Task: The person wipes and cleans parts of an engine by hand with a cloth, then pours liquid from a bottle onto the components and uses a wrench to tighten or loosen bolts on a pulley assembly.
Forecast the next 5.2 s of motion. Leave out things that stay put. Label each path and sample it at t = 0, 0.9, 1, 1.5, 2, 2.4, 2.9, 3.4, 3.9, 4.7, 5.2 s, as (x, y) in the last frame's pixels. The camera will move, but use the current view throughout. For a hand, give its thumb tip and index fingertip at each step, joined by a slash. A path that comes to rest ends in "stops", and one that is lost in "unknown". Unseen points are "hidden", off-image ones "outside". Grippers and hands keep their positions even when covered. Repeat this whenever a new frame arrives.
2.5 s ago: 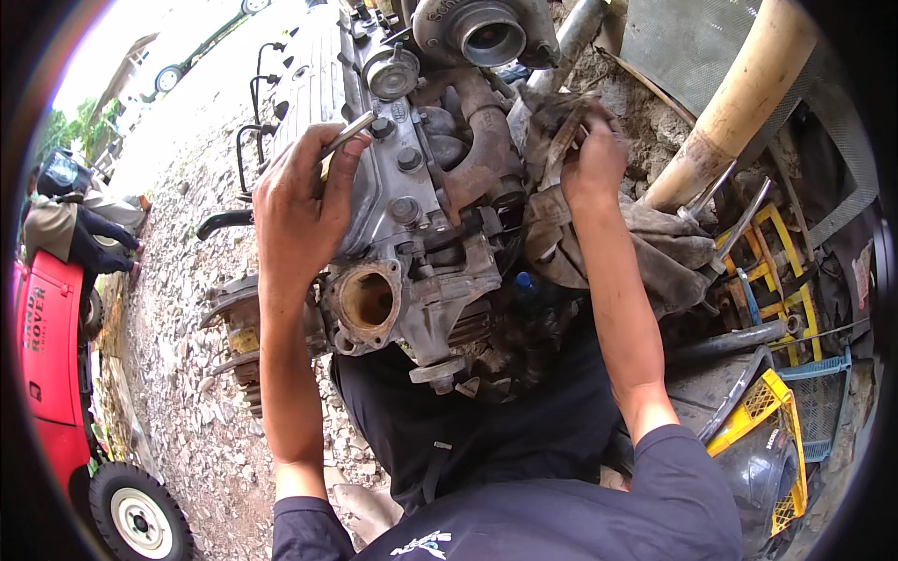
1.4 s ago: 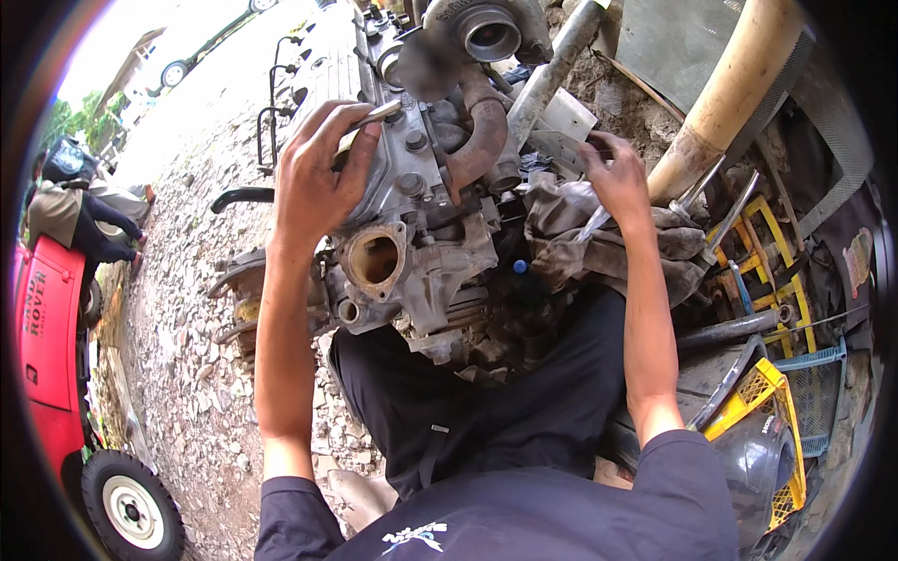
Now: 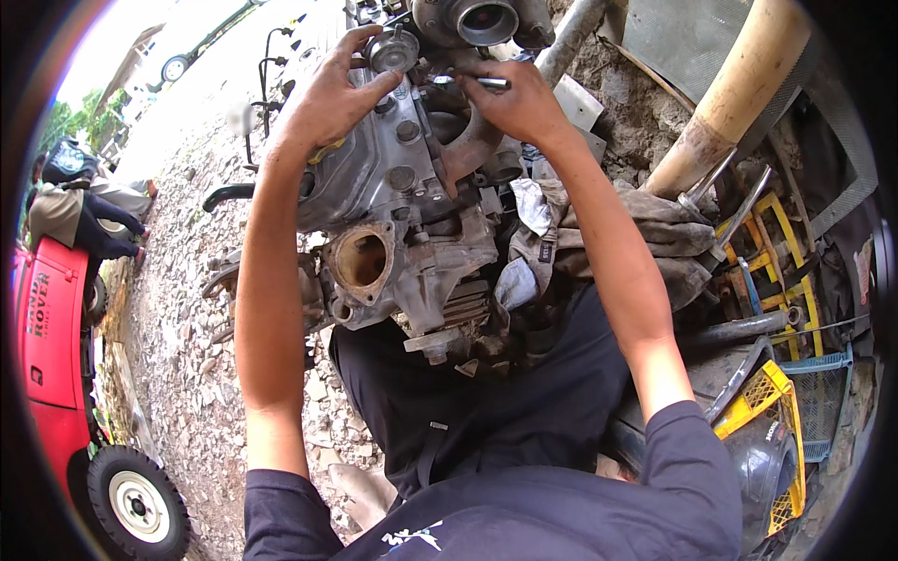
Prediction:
slim silver metal rod tool: (473, 81) (464, 71) (457, 77) (446, 88) (473, 78) (455, 84) (463, 86) (463, 82) (460, 99) (460, 91) (466, 116)
right hand: (463, 85)/(460, 70) (454, 72)/(457, 69) (447, 74)/(456, 73) (437, 86)/(443, 74) (447, 81)/(447, 62) (441, 83)/(446, 65) (450, 89)/(453, 78) (450, 91)/(450, 75) (446, 103)/(448, 89) (444, 90)/(444, 73) (447, 105)/(438, 87)

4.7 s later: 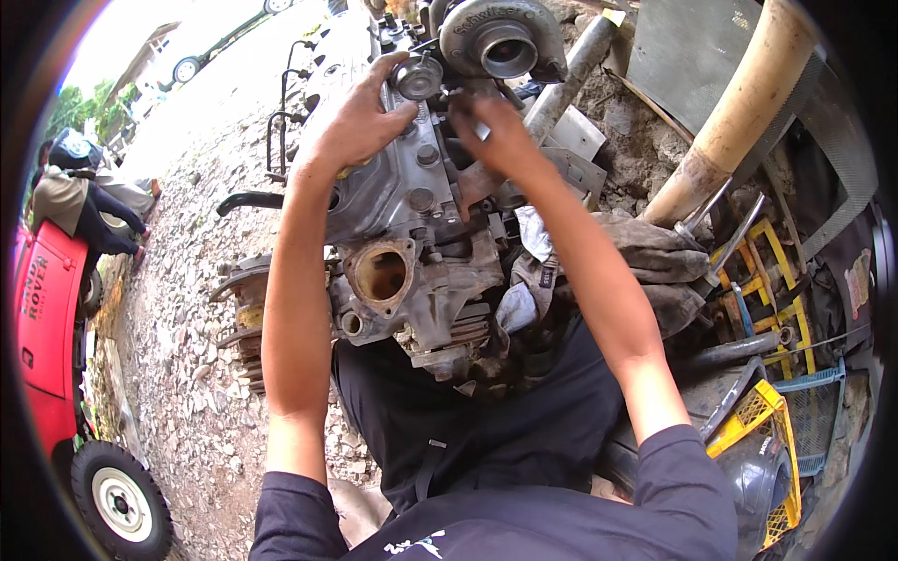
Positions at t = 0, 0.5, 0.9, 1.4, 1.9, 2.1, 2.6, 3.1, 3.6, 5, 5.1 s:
slim silver metal rod tool: (471, 119) (478, 144) (488, 120) (487, 106) (482, 117) (493, 118) (489, 116) (480, 118) (484, 123) (499, 141) (492, 139)
right hand: (456, 117)/(457, 101) (461, 133)/(453, 115) (462, 103)/(464, 82) (460, 98)/(467, 81) (467, 98)/(466, 84) (469, 107)/(470, 91) (461, 91)/(459, 77) (464, 115)/(460, 90) (467, 114)/(465, 91) (479, 120)/(483, 99) (487, 113)/(489, 95)

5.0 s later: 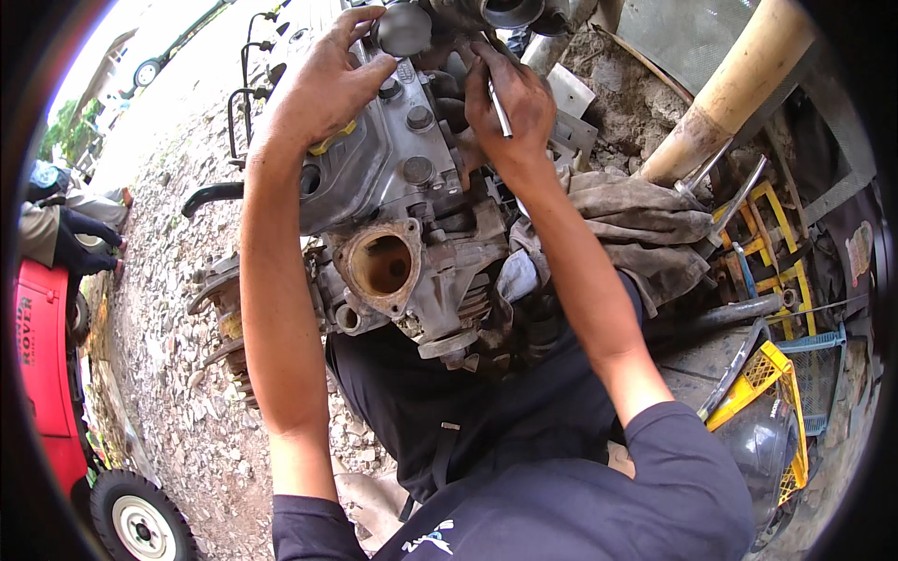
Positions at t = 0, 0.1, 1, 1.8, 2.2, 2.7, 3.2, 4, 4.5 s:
slim silver metal rod tool: (495, 98) (488, 96) (468, 106) (451, 109) (474, 75) (483, 69) (480, 63) (458, 85) (469, 92)
left hand: (395, 59)/(391, 12) (392, 56)/(392, 9) (385, 61)/(377, 14) (378, 64)/(367, 14) (383, 68)/(376, 16) (377, 62)/(376, 13) (365, 60)/(372, 17) (368, 57)/(374, 16) (371, 58)/(384, 16)
right hand: (472, 76)/(475, 53) (481, 68)/(482, 49) (458, 76)/(450, 53) (448, 89)/(446, 55) (456, 75)/(454, 50) (449, 71)/(454, 44) (455, 64)/(454, 45) (437, 72)/(428, 59) (443, 78)/(435, 69)

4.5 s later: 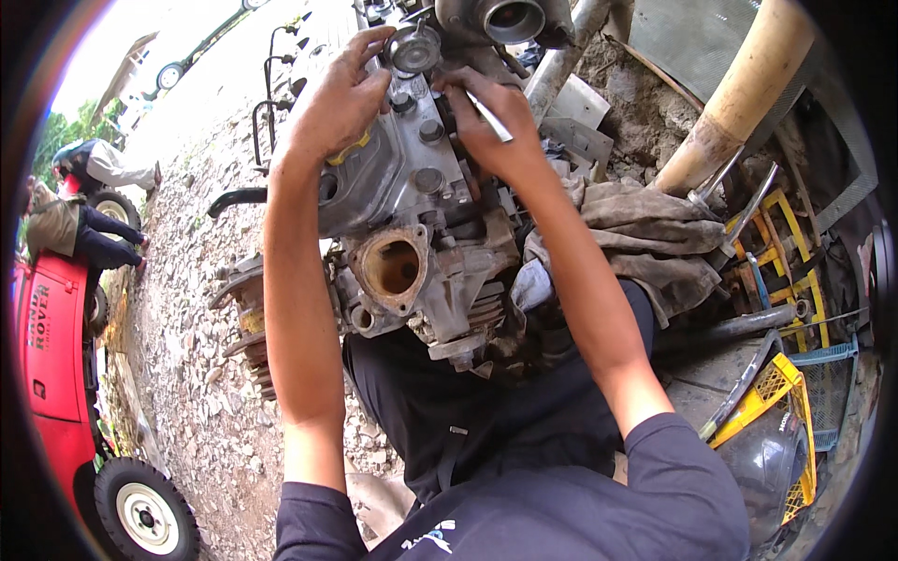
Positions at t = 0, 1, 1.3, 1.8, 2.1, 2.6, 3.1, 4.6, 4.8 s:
slim silver metal rod tool: (478, 107) (520, 75) (470, 106) (479, 98) (500, 96) (480, 108) (481, 101) (516, 109) (540, 107)
left hand: (385, 74)/(397, 34) (387, 72)/(389, 32) (385, 73)/(388, 33) (378, 77)/(390, 35) (381, 75)/(388, 33) (379, 73)/(385, 33) (378, 75)/(388, 35) (368, 77)/(384, 35) (367, 76)/(384, 34)
right hand: (454, 93)/(446, 84) (478, 77)/(469, 64) (458, 88)/(454, 76) (452, 95)/(442, 81) (462, 89)/(456, 73) (462, 85)/(457, 78) (452, 89)/(447, 76) (484, 106)/(490, 97) (510, 95)/(516, 88)

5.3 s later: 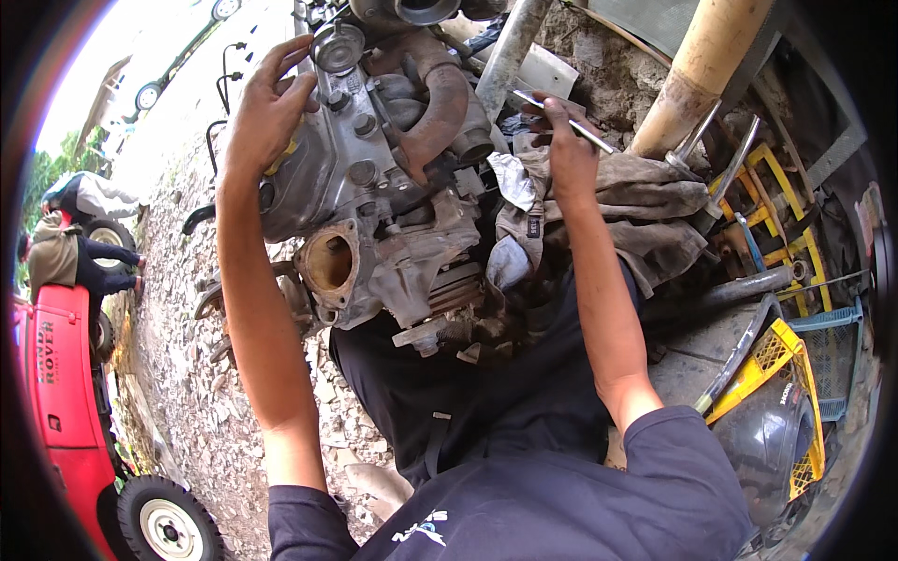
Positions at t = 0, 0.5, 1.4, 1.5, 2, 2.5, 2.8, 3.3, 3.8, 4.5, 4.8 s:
slim silver metal rod tool: (564, 121) (553, 145) (529, 209) (531, 209) (488, 233) (501, 229) (487, 233) (489, 228) (476, 228) (496, 223) (513, 214)
left hand: (313, 70)/(312, 38) (368, 126)/(352, 85) (455, 287)/(442, 272) (442, 283)/(432, 272) (395, 282)/(400, 282) (404, 276)/(412, 275) (439, 301)/(438, 300) (446, 291)/(443, 280) (444, 280)/(434, 271) (442, 288)/(436, 280) (513, 331)/(511, 317)
right hand: (543, 98)/(530, 95) (544, 134)/(529, 131) (561, 182)/(514, 200) (557, 182)/(516, 204) (476, 226)/(468, 231) (494, 217)/(489, 223) (480, 220)/(474, 229) (476, 221)/(471, 226) (467, 219)/(458, 223) (481, 217)/(474, 227) (505, 201)/(503, 212)

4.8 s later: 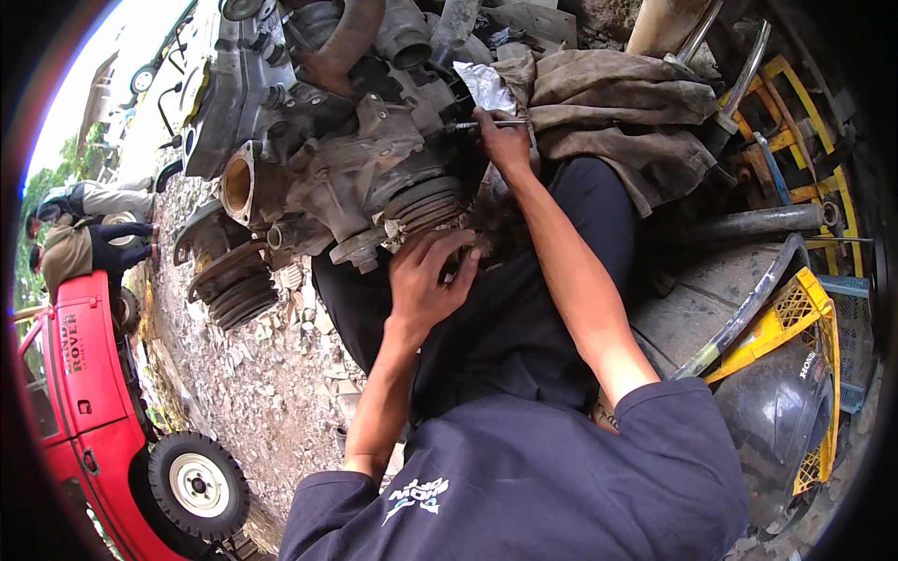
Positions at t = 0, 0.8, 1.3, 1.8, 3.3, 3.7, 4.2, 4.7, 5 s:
slim silver metal rod tool: (488, 123) (499, 109) (510, 115) (490, 141) (288, 101) (297, 106) (303, 102) (310, 104) (307, 108)
dirty grey-brown cloth: (596, 111) (596, 111) (596, 111) (596, 111) (565, 105) (577, 102) (570, 103) (567, 100) (566, 85)
left hand: (468, 244)/(463, 228) (443, 205)/(441, 191) (463, 142)/(456, 132) (481, 171)/(470, 161) (323, 87)/(323, 87) (339, 88)/(335, 97) (343, 85)/(338, 90) stops
right hand: (476, 110)/(478, 122) (494, 96)/(486, 106) (511, 97)/(496, 114) (465, 154)/(477, 165) (425, 107)/(419, 97) (488, 53)/(491, 58) (432, 114)/(434, 97) (565, 44)/(548, 42) (606, 38)/(585, 23)

